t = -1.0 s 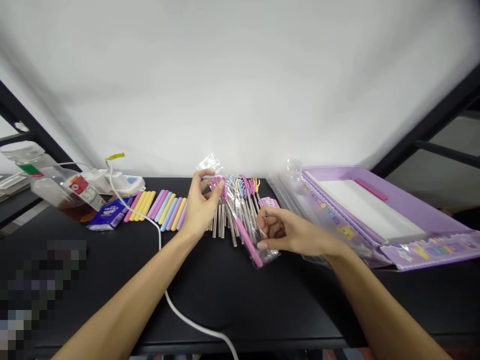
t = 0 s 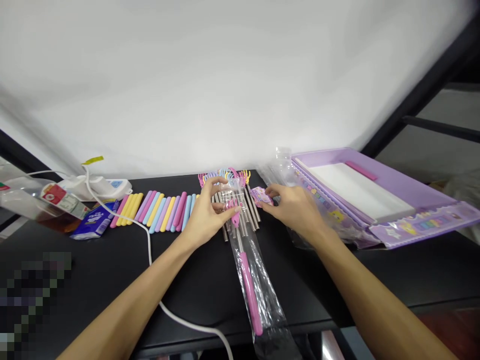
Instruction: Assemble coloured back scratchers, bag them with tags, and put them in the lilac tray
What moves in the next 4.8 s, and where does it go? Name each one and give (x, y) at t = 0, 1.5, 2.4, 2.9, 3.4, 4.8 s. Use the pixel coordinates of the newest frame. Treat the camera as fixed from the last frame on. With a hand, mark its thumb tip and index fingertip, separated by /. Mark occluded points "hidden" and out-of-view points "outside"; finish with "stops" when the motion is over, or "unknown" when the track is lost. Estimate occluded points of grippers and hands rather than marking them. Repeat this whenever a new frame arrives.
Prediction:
pink back scratcher in clear bag: (245, 262) (238, 271) (237, 273) (234, 272) stops
small pink and purple tag: (262, 196) (237, 178) (241, 186) (243, 187) (243, 186) (244, 192)
left hand: (242, 208)/(228, 185) (243, 215)/(230, 168) (244, 217)/(242, 181) (243, 216)/(239, 177) stops
right hand: (261, 201)/(265, 196) (247, 174)/(248, 173) (248, 184)/(246, 178) (250, 183)/(249, 177) (252, 187)/(249, 176) (246, 194)/(247, 184)

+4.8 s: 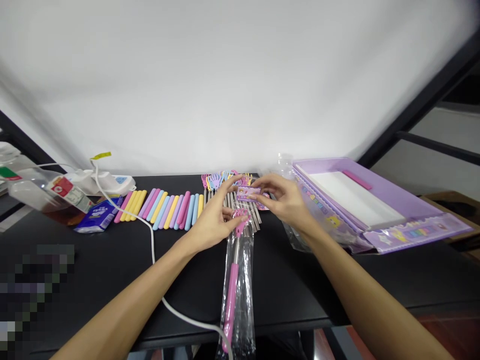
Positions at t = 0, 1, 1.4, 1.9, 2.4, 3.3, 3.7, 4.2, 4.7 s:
pink back scratcher in clear bag: (236, 267) (241, 264) (297, 202) (336, 191) (326, 194) hidden hidden hidden hidden
small pink and purple tag: (248, 193) (245, 193) (265, 138) (311, 158) hidden hidden hidden hidden hidden
left hand: (249, 216)/(242, 176) (251, 213)/(229, 168) (286, 154)/(261, 116) (328, 188)/(324, 186) (311, 190)/(318, 183) (242, 185)/(247, 183) (215, 199)/(220, 198) (190, 183)/(197, 183) (184, 204)/(187, 196)
right hand: (249, 195)/(251, 186) (252, 190)/(256, 177) (299, 195)/(301, 186) (336, 189)/(332, 181) (330, 202)/(314, 198) (270, 173)/(267, 170) (248, 202)/(250, 200) (243, 199)/(243, 194) (242, 200)/(243, 195)

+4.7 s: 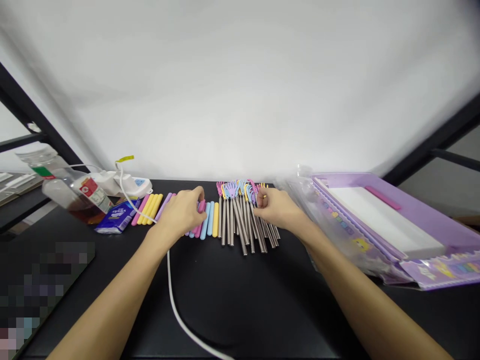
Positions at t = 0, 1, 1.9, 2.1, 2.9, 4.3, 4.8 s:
pink handle grip: (200, 213) (238, 212) (242, 206) (244, 203) (237, 218) (237, 211) (236, 216)
telescopic metal rod with pink claw: hidden (264, 210) (304, 190) (307, 191) (300, 200) (296, 197) (294, 203)
left hand: (199, 211)/(202, 203) (238, 218)/(245, 201) (244, 208)/(254, 199) (245, 208)/(256, 197) (253, 220)/(252, 217) (252, 213)/(248, 210) (254, 218)/(249, 213)
right hand: (259, 212)/(260, 207) (261, 211)/(264, 204) (302, 177)/(301, 186) (308, 173)/(304, 189) (294, 180)/(292, 199) (292, 181)/(287, 199) (287, 185)/(280, 203)

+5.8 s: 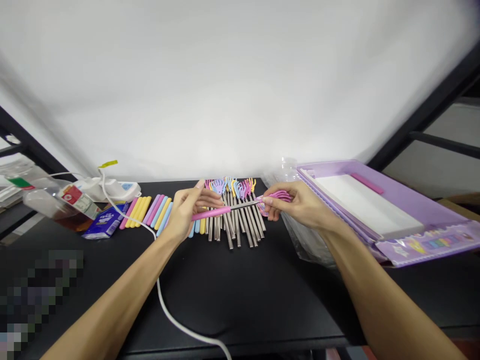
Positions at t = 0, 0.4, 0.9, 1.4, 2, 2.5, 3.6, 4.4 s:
pink handle grip: (211, 213) (213, 215) (236, 219) (237, 203) (231, 197) (231, 198) (228, 209) (157, 184)
telescopic metal rod with pink claw: (259, 201) (254, 207) (273, 207) (274, 196) (275, 193) (275, 194) (263, 197) (299, 174)
white power cable: (155, 238) (155, 238) (155, 238) (155, 238) (134, 266) (117, 254) stops
left hand: (207, 182)/(219, 199) (212, 188)/(222, 205) (239, 203)/(245, 215) (234, 211)/(244, 203) (227, 250)/(251, 244) (256, 223)/(274, 213) (242, 210)/(242, 200) (194, 184)/(195, 185)
right hand: (260, 201)/(262, 205) (250, 206)/(256, 213) (268, 207)/(275, 215) (270, 195)/(275, 203) (271, 191)/(277, 201) (269, 193)/(277, 201) (259, 196)/(261, 199) (399, 160)/(386, 167)

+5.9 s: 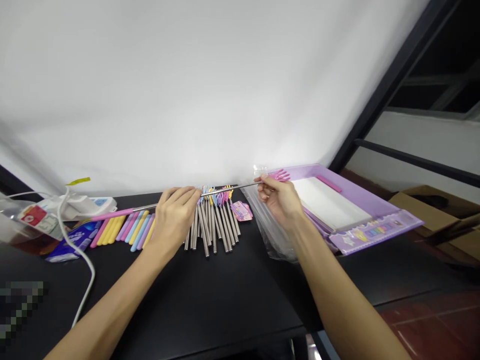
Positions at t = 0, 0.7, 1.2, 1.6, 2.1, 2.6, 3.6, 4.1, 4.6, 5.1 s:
pink handle grip: (111, 215) (135, 197) (127, 200) (120, 202) (112, 206) (85, 211) (119, 217) (112, 212) (105, 208) (98, 204)
telescopic metal rod with pink claw: (221, 191) (247, 181) (221, 205) (223, 199) (249, 183) (246, 185) (222, 193) (220, 199) (225, 191) (242, 185)
left hand: (191, 198)/(201, 193) (169, 197)/(172, 192) (194, 210)/(195, 208) (189, 207)/(191, 204) (166, 198)/(175, 196) (169, 197)/(173, 198) (183, 204)/(185, 200) (196, 209)/(195, 207) (179, 201)/(179, 203) (165, 197)/(173, 197)
right hand: (266, 171)/(269, 178) (288, 165)/(293, 172) (222, 200)/(230, 204) (226, 191)/(234, 197) (306, 166)/(294, 177) (316, 167)/(302, 177) (256, 170)/(257, 182) (226, 192)/(225, 196) (245, 176)/(247, 187) (314, 165)/(301, 178)

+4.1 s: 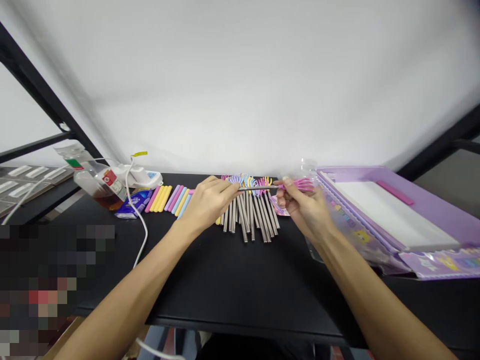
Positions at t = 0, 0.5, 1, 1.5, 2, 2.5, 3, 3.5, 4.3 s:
pink handle grip: (169, 183) (163, 178) (158, 173) (172, 185) (236, 181) (239, 194) (245, 197) (244, 206) (287, 196)
telescopic metal rod with pink claw: (271, 187) (275, 179) (294, 176) (268, 182) (300, 179) (268, 181) (276, 183) (245, 159) (255, 171)
clear plastic bag: hidden hidden hidden hidden hidden hidden (321, 210) (254, 176) (247, 185)
left hand: (244, 193)/(240, 191) (224, 183)/(223, 185) (212, 177)/(217, 178) (239, 183)/(246, 182) (234, 186)/(232, 181) (249, 194)/(250, 188) (258, 197)/(257, 197) (251, 178)/(261, 179) (232, 179)/(225, 177)
right hand: (282, 180)/(276, 184) (304, 166)/(302, 179) (395, 164)/(374, 178) (311, 163)/(307, 178) (326, 164)/(320, 179) (291, 185)/(287, 171) (325, 195)/(318, 187) (254, 206)/(241, 205) (273, 199)/(270, 201)

